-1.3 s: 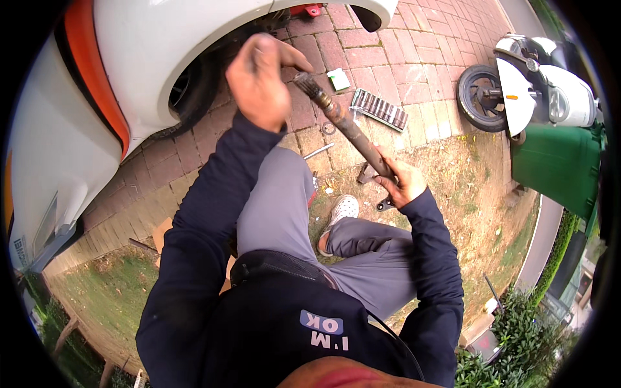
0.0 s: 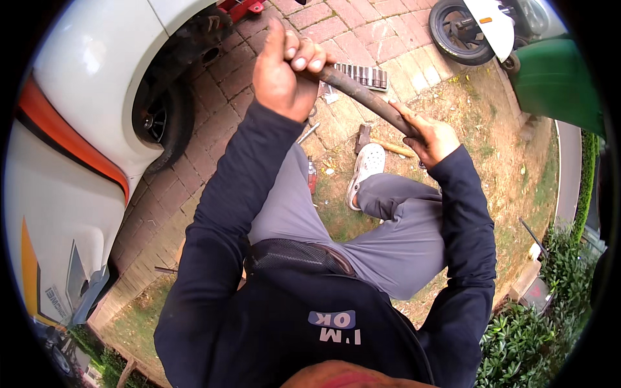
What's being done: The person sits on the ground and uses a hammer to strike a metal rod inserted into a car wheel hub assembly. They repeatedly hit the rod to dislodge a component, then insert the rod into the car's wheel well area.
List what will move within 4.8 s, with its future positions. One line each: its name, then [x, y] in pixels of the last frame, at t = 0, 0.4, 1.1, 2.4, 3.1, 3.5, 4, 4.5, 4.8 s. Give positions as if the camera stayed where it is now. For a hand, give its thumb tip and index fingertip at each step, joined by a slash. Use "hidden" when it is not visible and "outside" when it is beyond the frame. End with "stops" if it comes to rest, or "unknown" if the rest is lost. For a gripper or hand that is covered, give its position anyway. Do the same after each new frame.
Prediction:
metal axle shaft with flange: [371, 101] [373, 96] [284, 102] [231, 74] [218, 65] [213, 59] stops
left hand: [251, 23]/[286, 44] [318, 29]/[319, 32] [307, 131]/[315, 128] [213, 77]/[212, 80] [190, 109]/[187, 111] [204, 101]/[198, 103] [211, 64]/[203, 69] [206, 62]/[194, 60] [208, 61]/[195, 64]
right hand: [411, 141]/[398, 105] [410, 143]/[403, 112] [287, 111]/[279, 89] [241, 98]/[248, 95] [224, 75]/[226, 78] [219, 68]/[224, 70] [219, 69]/[223, 71] [210, 68]/[222, 64] [210, 69]/[221, 65]

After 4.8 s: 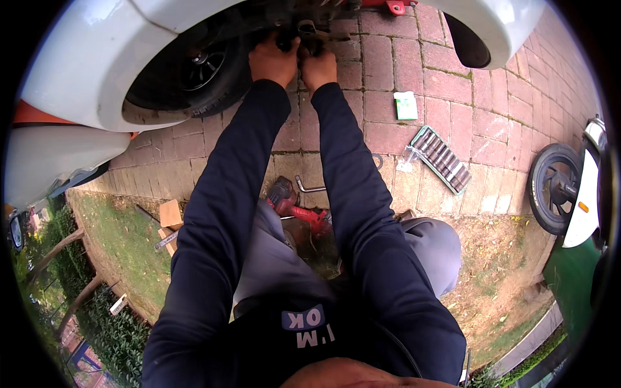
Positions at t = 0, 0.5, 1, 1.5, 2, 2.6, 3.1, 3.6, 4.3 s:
metal axle shaft with flange: [310, 35] [328, 39] [325, 43] [327, 48] [330, 43] [331, 38] [333, 29] [336, 33] [323, 36]
left hand: [299, 40]/[282, 32] [335, 33]/[302, 29] [318, 29]/[306, 38] [321, 30]/[297, 40] [326, 30]/[305, 41] [325, 44]/[320, 40] [321, 38]/[315, 36] [327, 33]/[321, 36] [306, 36]/[322, 46]
right hand: [297, 49]/[314, 50] [306, 57]/[315, 51] [331, 34]/[327, 37] [328, 37]/[332, 41] [338, 30]/[332, 37] [346, 23]/[339, 32] [350, 20]/[339, 21] [344, 25]/[335, 32] [320, 50]/[322, 56]

